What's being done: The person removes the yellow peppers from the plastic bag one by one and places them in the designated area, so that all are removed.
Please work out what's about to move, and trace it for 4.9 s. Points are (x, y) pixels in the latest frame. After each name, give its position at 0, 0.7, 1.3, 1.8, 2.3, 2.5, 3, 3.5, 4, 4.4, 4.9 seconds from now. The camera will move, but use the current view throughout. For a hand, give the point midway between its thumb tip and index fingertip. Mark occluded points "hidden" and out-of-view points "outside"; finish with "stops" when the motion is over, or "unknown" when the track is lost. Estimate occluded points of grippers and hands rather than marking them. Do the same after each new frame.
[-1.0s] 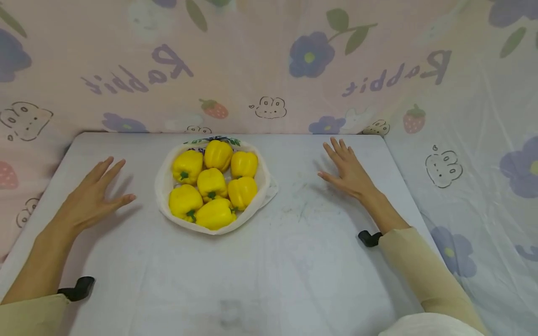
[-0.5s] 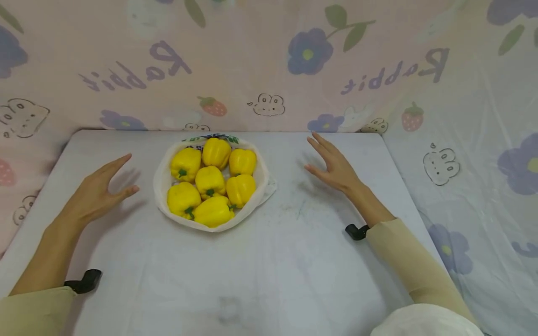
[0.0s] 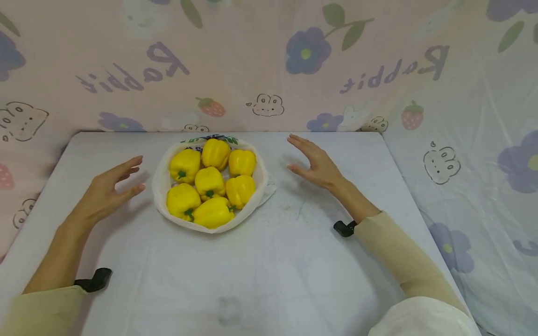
yellow bell pepper: (242, 162) (242, 162) (242, 162) (242, 163) (239, 162) (239, 162) (237, 160) (239, 156) (248, 144) (258, 140) (275, 134)
left hand: (144, 172) (160, 174) (167, 174) unknown
right hand: (291, 153) (267, 156) (252, 160) (245, 161) (241, 160) (239, 159) (236, 157) (238, 153) (247, 142) (258, 138) (276, 133)

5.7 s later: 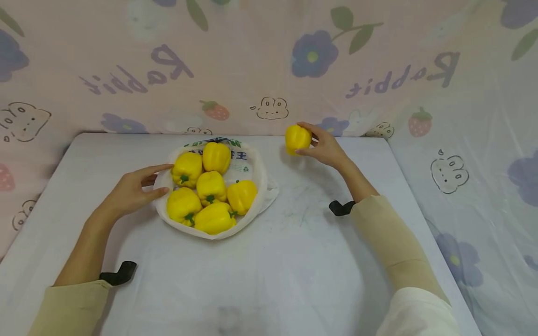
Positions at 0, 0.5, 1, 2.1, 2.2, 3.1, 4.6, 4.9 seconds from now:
right hand: (300, 137) (303, 138) (304, 139) (308, 131) (309, 130) (294, 143) (265, 178) (257, 185)

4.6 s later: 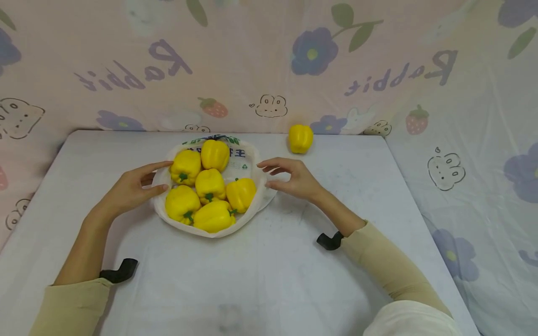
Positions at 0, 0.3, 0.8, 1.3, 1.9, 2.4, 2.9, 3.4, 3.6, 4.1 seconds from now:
yellow bell pepper: (240, 194) (240, 194) (240, 194) (240, 196) (241, 195) (244, 187) (251, 175) (264, 163) (272, 156) (293, 140)
right hand: (265, 176) (257, 183) (245, 192) (239, 194) (240, 195) (243, 186) (250, 175) (265, 160) (272, 154) (294, 138)

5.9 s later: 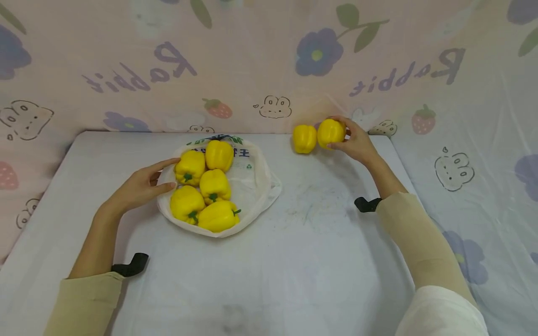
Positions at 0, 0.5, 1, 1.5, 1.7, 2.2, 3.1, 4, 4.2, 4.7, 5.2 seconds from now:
right hand: (334, 130) (330, 135) (329, 136) (329, 133) (329, 131) (319, 127) (281, 135) (245, 146) (238, 147) (225, 150) (219, 152)

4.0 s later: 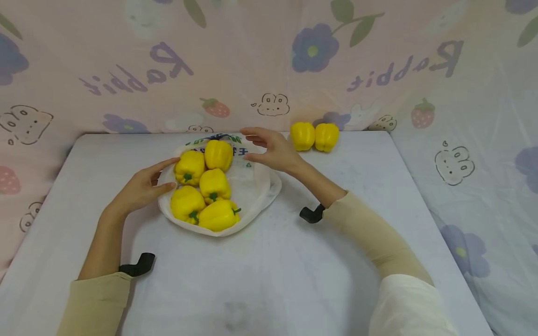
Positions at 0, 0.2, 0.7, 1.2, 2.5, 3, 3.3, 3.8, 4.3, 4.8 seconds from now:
yellow bell pepper: (219, 155) (219, 155) (219, 155) (217, 154) (233, 146) (255, 136) (271, 133) (298, 129) (316, 126) (337, 126)
right hand: (243, 144) (236, 146) (224, 149) (218, 151) (232, 142) (257, 133) (274, 129) (303, 124) (322, 123) (342, 123)

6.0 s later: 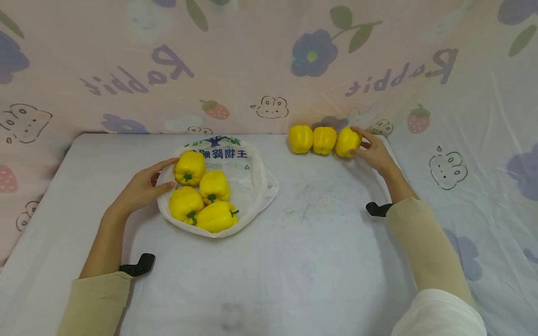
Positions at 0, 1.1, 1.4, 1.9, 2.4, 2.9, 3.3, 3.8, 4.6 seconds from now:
right hand: (354, 138) (355, 134) (353, 131) (336, 136) (312, 147) (288, 156) (269, 163) (242, 175) (218, 179)

